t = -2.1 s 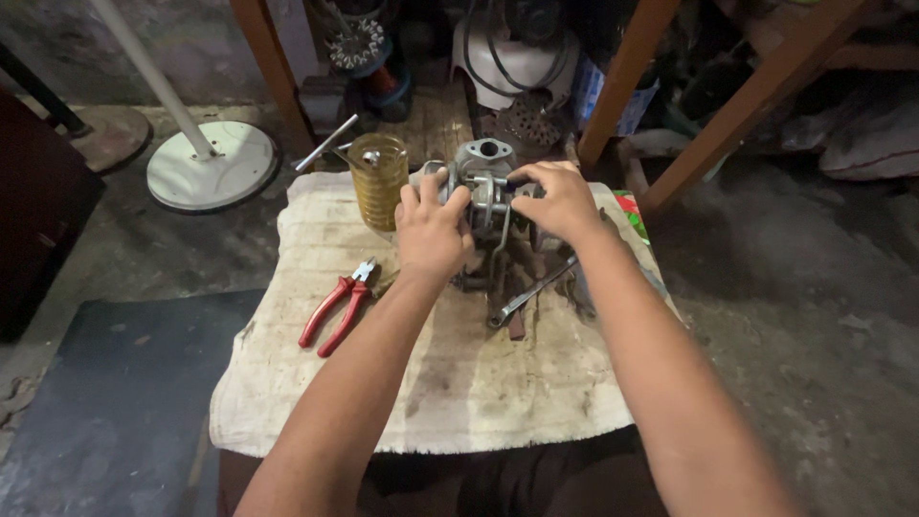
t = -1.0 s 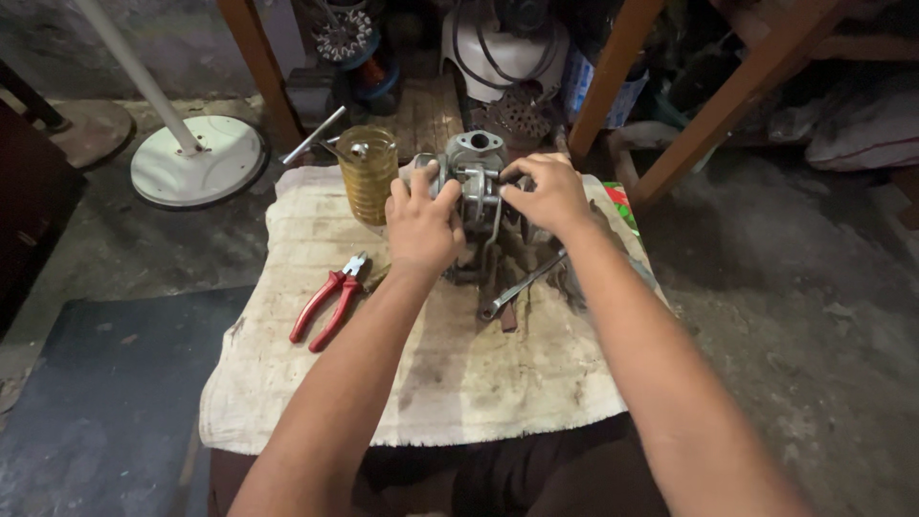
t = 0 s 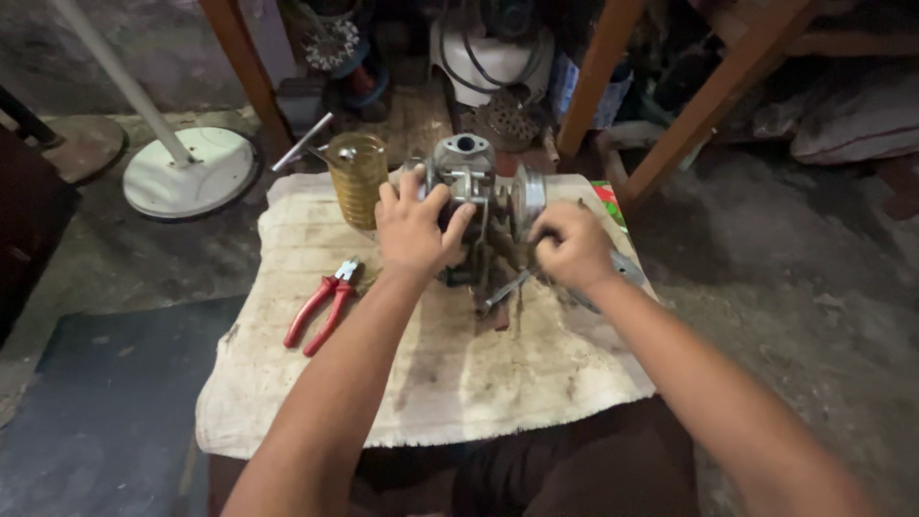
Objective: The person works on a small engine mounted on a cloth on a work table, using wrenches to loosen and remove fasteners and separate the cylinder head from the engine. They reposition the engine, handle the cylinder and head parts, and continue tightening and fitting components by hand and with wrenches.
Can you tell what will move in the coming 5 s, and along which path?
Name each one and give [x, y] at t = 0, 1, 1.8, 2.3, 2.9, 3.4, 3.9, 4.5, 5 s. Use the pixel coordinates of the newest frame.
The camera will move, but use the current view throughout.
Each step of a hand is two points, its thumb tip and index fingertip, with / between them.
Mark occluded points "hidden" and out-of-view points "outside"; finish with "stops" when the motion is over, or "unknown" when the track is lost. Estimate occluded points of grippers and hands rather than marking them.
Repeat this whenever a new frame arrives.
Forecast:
silver offset ring wrench: [523, 276] [565, 158] [549, 142] [529, 147] [509, 162] [504, 156] [564, 165] [534, 204] [533, 150]
right hand: [546, 238]/[536, 232] [603, 114]/[571, 143] [568, 110]/[545, 144] [529, 125]/[523, 138] [498, 159]/[514, 164] [498, 142]/[503, 145] [550, 163]/[566, 143] [520, 202]/[521, 195] [515, 163]/[511, 144]

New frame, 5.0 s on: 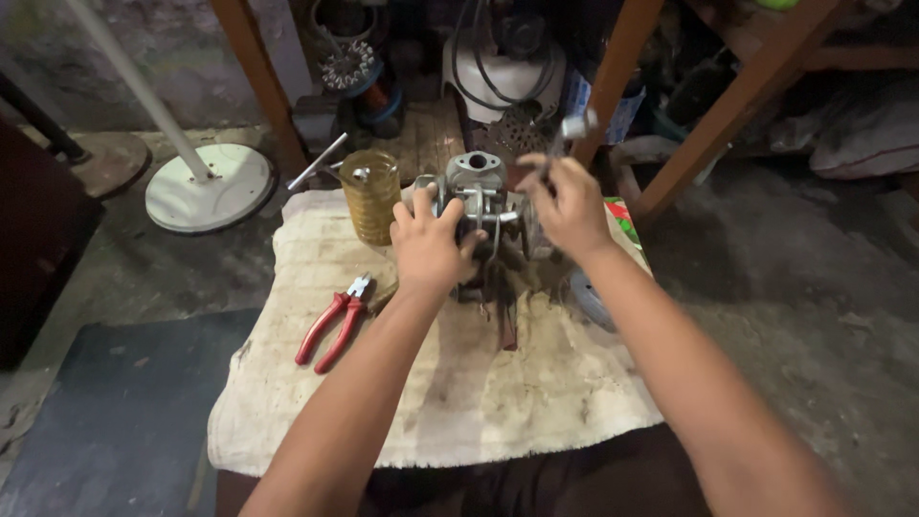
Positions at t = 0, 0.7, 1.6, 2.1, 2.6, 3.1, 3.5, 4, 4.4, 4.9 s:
silver offset ring wrench: [547, 169] [529, 161] [584, 181] [553, 238] [532, 274] [537, 264] [537, 243] [530, 229] [536, 221] [520, 171]
left hand: [481, 239]/[460, 216] [484, 237]/[463, 209] [481, 240]/[462, 212] [484, 236]/[462, 207] [482, 234]/[462, 205] [484, 247]/[474, 210] [479, 249]/[467, 212] [500, 229]/[449, 192] [502, 252]/[463, 193] [496, 252]/[459, 190]
right hand: [529, 181]/[525, 163] [517, 157]/[527, 162] [568, 181]/[577, 180] [540, 234]/[545, 230] [522, 272]/[527, 266] [517, 246]/[500, 206] [505, 221]/[493, 209] [508, 211]/[507, 236] [520, 187]/[526, 226] [501, 121]/[506, 164]

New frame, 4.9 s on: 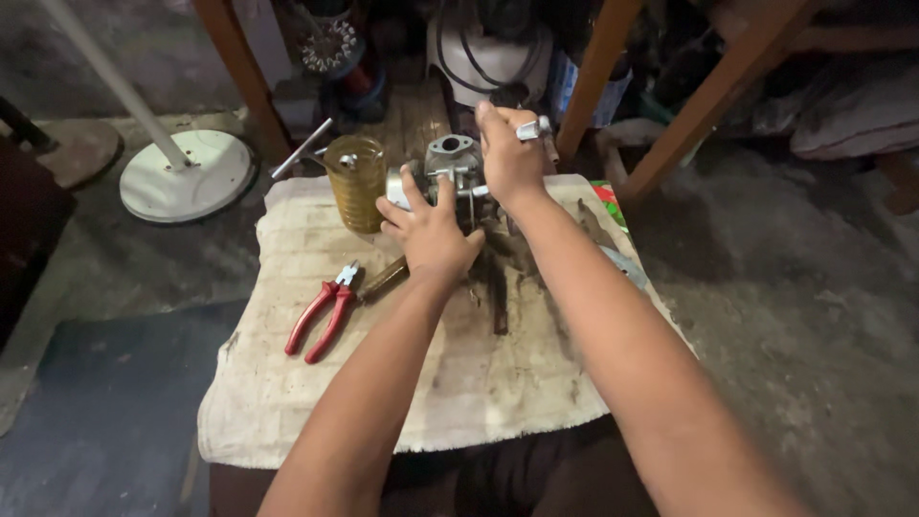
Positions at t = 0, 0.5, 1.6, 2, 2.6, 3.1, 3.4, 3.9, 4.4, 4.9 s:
silver offset ring wrench: [505, 155] [506, 141] [556, 184] [512, 216] [493, 330] stops
dark metal bolt: hidden hidden hidden hidden hidden [555, 225] [550, 145] [482, 181] [478, 180] [475, 180]
left hand: [482, 238]/[444, 176] [481, 240]/[446, 177] [488, 248]/[456, 180] [476, 230]/[453, 172] [495, 240]/[455, 185] [457, 206]/[427, 171] [454, 206]/[430, 174] [471, 213]/[441, 170] [442, 193]/[437, 177] [442, 191]/[437, 163]
right hand: [486, 105]/[491, 149] [485, 89]/[494, 129] [533, 138]/[531, 178] [469, 230]/[474, 242] [551, 230]/[538, 227] [566, 231]/[562, 223] [562, 153]/[563, 138] [500, 180]/[484, 170] [494, 180]/[478, 169] [497, 169]/[489, 158]

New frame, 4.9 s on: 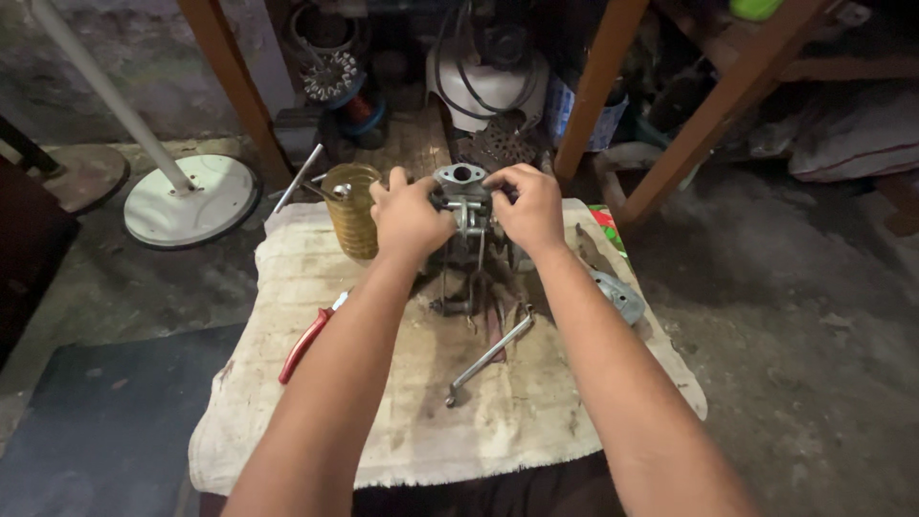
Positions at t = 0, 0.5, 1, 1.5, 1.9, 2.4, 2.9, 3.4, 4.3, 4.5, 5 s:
right hand: [497, 192]/[489, 182] [496, 201]/[486, 191] [505, 214]/[490, 202] [494, 207]/[484, 193] [493, 211]/[488, 176] [493, 209]/[492, 183] [491, 210]/[494, 186] stops

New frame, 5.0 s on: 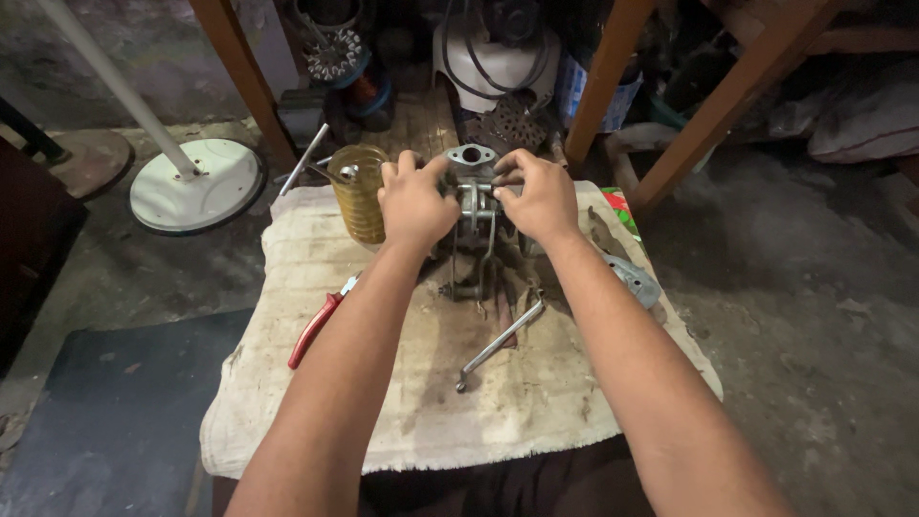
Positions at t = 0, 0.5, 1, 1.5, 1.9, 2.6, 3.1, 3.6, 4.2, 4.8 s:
right hand: [498, 192]/[501, 171] [497, 191]/[501, 171] [497, 190]/[502, 170] [499, 190]/[503, 170] [498, 191]/[504, 155] stops

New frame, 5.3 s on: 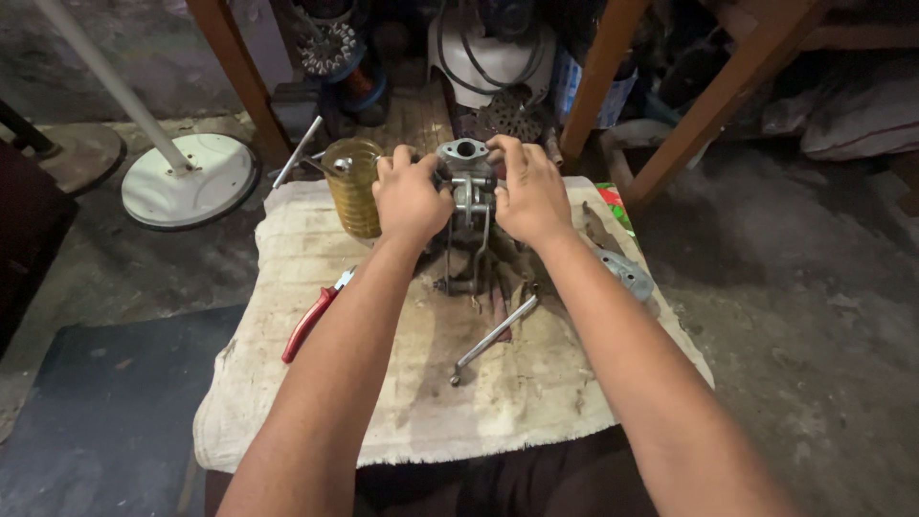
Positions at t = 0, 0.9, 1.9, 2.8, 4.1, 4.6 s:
silver offset ring wrench: [495, 335] [495, 335] [495, 335] [487, 302] [534, 176] [515, 206]
right hand: [500, 189]/[495, 146] [501, 188]/[495, 150] [503, 188]/[495, 155] [503, 308]/[481, 283] [531, 145]/[524, 184] [495, 181]/[493, 195]

